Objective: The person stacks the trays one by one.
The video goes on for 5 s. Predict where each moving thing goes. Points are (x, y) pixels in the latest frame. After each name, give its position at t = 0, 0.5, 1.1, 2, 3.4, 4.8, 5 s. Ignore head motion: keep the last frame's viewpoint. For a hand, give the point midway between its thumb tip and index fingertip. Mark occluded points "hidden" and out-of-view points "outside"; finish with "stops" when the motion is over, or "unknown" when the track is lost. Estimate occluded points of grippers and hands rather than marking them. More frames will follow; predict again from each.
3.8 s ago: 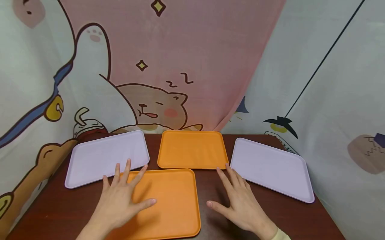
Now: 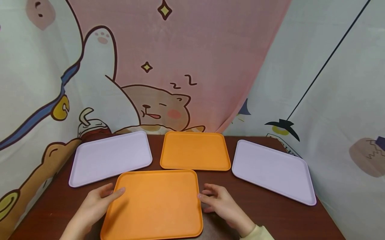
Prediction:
orange plastic tray: (155, 203) (155, 203) (155, 203) (154, 203) (154, 202) (168, 201) (170, 201)
left hand: (121, 187) (121, 188) (121, 193) (116, 192) (113, 190) (126, 188) (128, 188)
right hand: (205, 191) (203, 192) (203, 197) (202, 195) (205, 193) (221, 192) (223, 192)

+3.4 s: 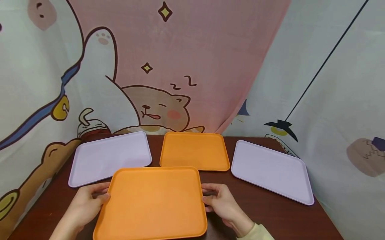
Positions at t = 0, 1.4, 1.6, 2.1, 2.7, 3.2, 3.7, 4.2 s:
orange plastic tray: (154, 202) (167, 201) (170, 201) (176, 201) (182, 201) (187, 202) (191, 203) (194, 203)
left hand: (113, 190) (126, 188) (128, 188) (134, 188) (141, 188) (146, 188) (150, 189) (153, 190)
right hand: (204, 193) (220, 192) (222, 192) (227, 193) (233, 193) (238, 194) (240, 195) (243, 197)

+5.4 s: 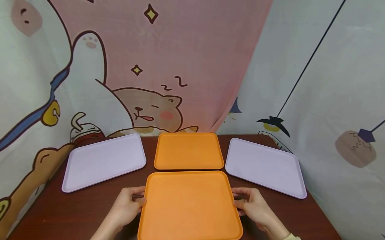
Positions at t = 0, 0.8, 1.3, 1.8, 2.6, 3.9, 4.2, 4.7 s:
left hand: (151, 195) (153, 193) (154, 193) (154, 193) (153, 191) (153, 157) (155, 155) (157, 152)
right hand: (236, 198) (236, 195) (236, 195) (235, 195) (233, 195) (228, 161) (229, 154) (228, 150)

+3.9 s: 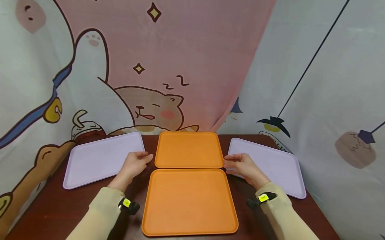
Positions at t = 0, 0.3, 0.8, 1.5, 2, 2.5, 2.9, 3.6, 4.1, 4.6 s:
left hand: (154, 155) (156, 154) (158, 150) (162, 150) (160, 150) (159, 149) (158, 150) stops
right hand: (229, 160) (230, 153) (229, 149) (226, 149) (227, 150) (227, 150) (226, 150) (226, 152) (228, 152) (232, 154)

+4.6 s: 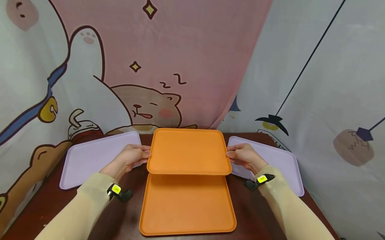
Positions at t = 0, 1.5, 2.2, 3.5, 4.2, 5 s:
orange plastic tray: (189, 151) (188, 162) (189, 169) (188, 177) (187, 181) (188, 185)
left hand: (156, 152) (152, 164) (151, 171) (149, 179) (149, 184) (149, 188)
right hand: (230, 152) (233, 162) (233, 170) (234, 177) (234, 181) (234, 185)

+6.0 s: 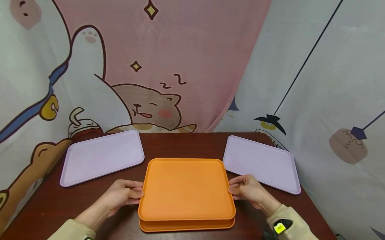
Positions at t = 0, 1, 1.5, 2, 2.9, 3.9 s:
orange plastic tray: (186, 188) (186, 191) (186, 193) stops
left hand: (149, 191) (148, 195) (148, 198) stops

